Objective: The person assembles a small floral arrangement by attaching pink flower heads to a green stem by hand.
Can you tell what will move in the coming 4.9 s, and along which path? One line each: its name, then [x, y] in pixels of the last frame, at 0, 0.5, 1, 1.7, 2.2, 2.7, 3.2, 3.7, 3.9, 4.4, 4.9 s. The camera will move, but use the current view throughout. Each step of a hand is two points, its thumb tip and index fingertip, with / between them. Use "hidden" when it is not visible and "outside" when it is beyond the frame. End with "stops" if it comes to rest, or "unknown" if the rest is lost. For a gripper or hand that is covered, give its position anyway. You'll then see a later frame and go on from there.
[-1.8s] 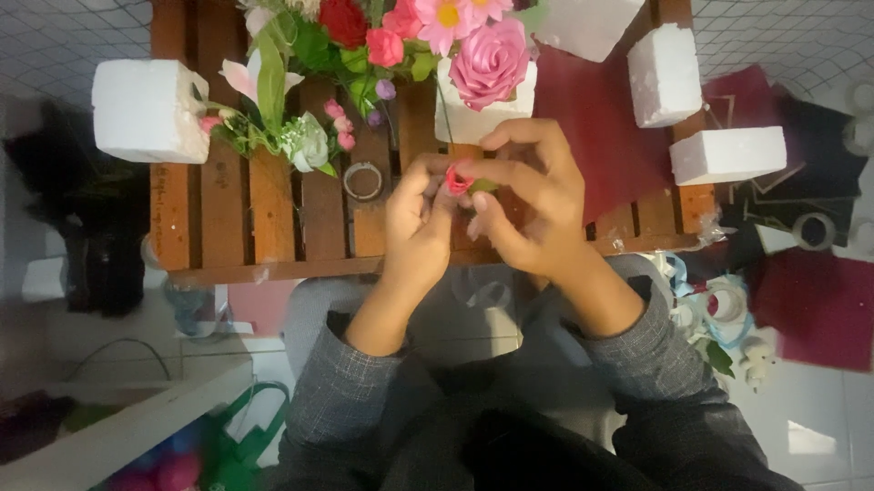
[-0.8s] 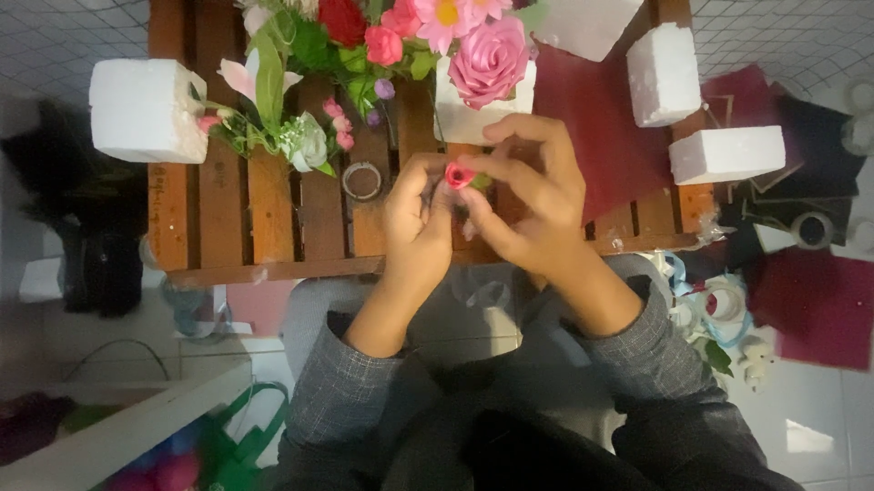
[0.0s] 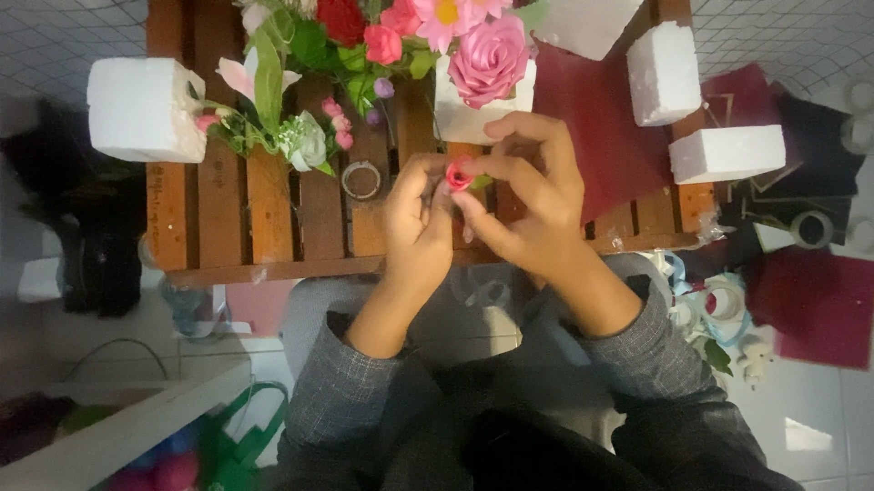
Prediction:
left hand: [451, 175]/[471, 170] [446, 176]/[464, 169] [449, 178]/[468, 177] [454, 175]/[472, 183] [453, 178]/[471, 187] [449, 186]/[462, 177] [439, 180]/[436, 136] [447, 184]/[468, 161] stops
right hand: [452, 185]/[467, 162] [459, 192]/[451, 194] [475, 178]/[466, 172] [456, 190]/[473, 185] [447, 191]/[466, 175] [445, 194]/[454, 170] [456, 188]/[458, 163] [459, 183]/[475, 155] [459, 187]/[469, 174] [460, 190]/[473, 192] [476, 193]/[472, 199]

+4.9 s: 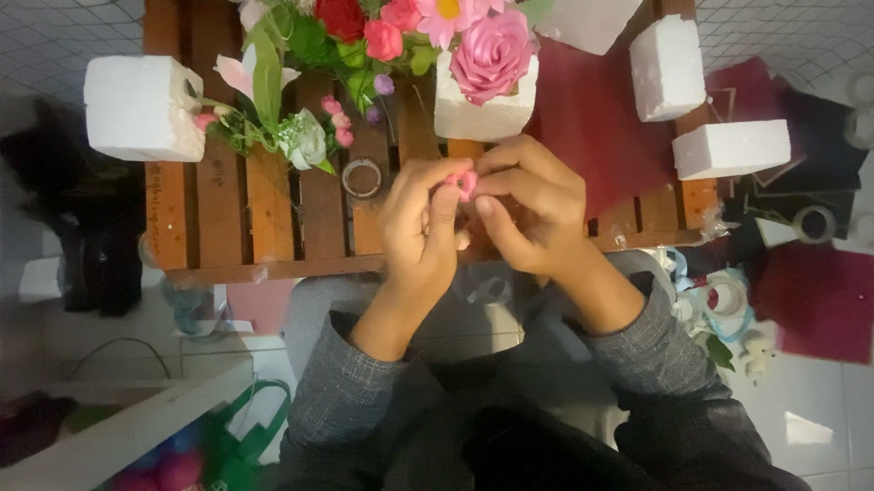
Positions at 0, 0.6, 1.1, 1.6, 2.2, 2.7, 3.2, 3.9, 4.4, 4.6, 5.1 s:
small pink artificial flower sprig: [463, 188] [458, 185] [458, 189] [461, 194] [460, 196] [463, 193] [464, 186] [470, 192] [469, 192] [469, 188] [444, 176]
left hand: [446, 183]/[465, 161] [439, 183]/[456, 163] [436, 177]/[455, 155] [438, 183]/[465, 170] [436, 184]/[457, 170] [443, 183]/[455, 159] [441, 174]/[449, 152] [453, 185]/[464, 169] [449, 181]/[456, 169] [448, 180]/[452, 168] [459, 180]/[447, 189]
right hand: [474, 192]/[471, 198] [477, 187]/[460, 161] [462, 186]/[466, 168] [459, 192]/[464, 181] [455, 196]/[455, 172] [473, 173]/[464, 171] [495, 148]/[476, 138] [489, 153]/[470, 152] [475, 156]/[473, 166] [481, 150]/[479, 162] [461, 156]/[456, 163]

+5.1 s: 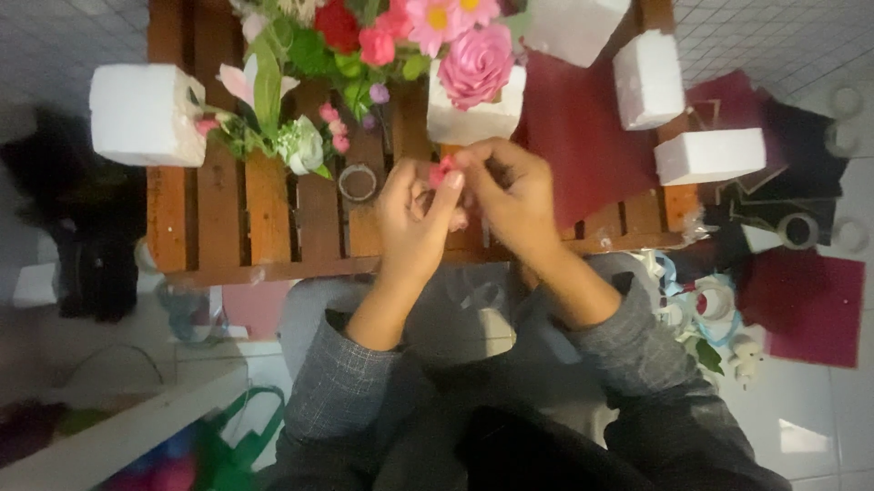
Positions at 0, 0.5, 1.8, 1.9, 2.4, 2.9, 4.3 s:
small pink artificial flower sprig: [444, 175] [450, 175] [456, 187] [460, 190] [464, 191] [463, 192] [456, 180]
left hand: [459, 178]/[446, 187] [446, 176]/[443, 182] [441, 172]/[453, 183] [446, 177]/[456, 188] [453, 178]/[451, 183] [453, 182]/[455, 184] [442, 164]/[448, 161]
right hand: [460, 155]/[456, 162] [466, 148]/[460, 164] [458, 176]/[459, 166] [461, 170]/[461, 175] [466, 169]/[463, 178] [457, 175]/[468, 178] [461, 182]/[456, 162]

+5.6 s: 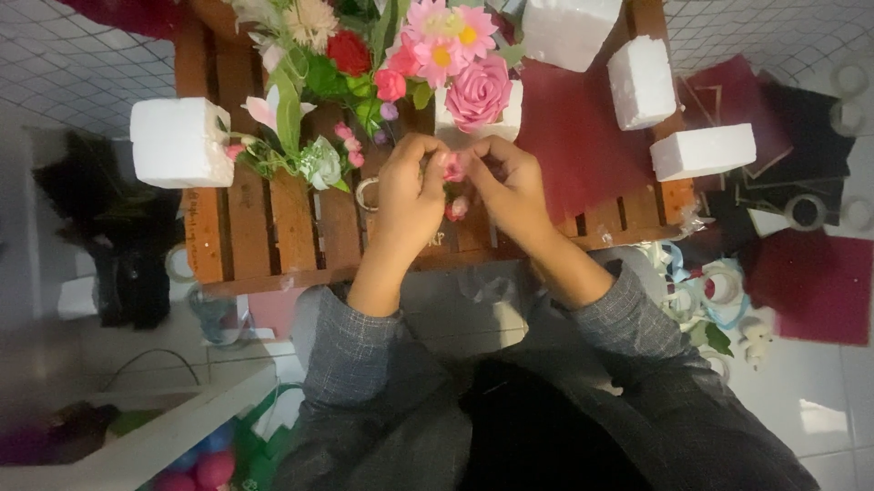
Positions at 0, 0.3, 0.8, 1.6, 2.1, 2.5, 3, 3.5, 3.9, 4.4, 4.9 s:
right hand: [458, 156]/[456, 167] [459, 158]/[450, 164] [472, 150]/[459, 149] [445, 176]/[447, 159] [473, 162]/[455, 154] [459, 155]/[456, 166] [462, 153]/[454, 158] [474, 145]/[462, 155] [447, 176]/[448, 165] [445, 179]/[445, 163] [466, 153]/[455, 161]

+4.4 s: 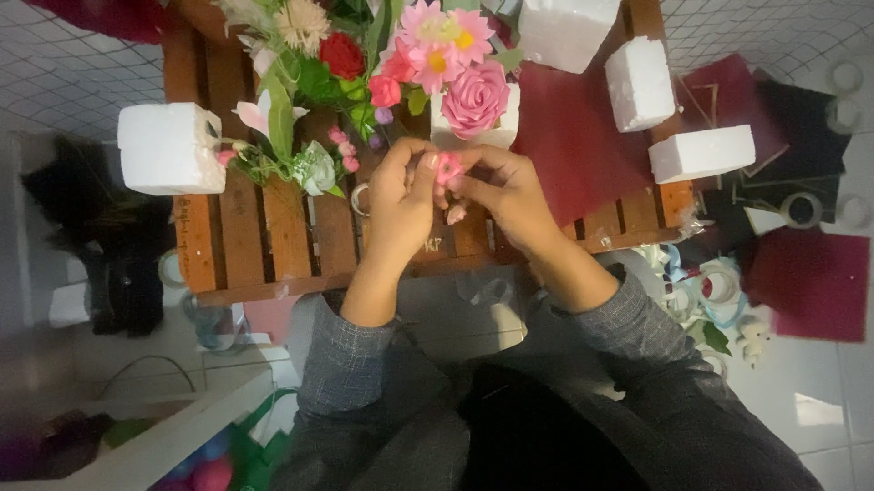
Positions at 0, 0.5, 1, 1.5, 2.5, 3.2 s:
left hand: [426, 153]/[437, 154] [431, 157]/[445, 155] [431, 159]/[443, 158] [437, 162]/[449, 161] [450, 168]/[445, 152] [433, 164]/[435, 156]
right hand: [441, 186]/[441, 169] [462, 159]/[451, 167] [462, 158]/[450, 165] [451, 170]/[452, 172] [446, 181]/[448, 160] [458, 171]/[448, 158]

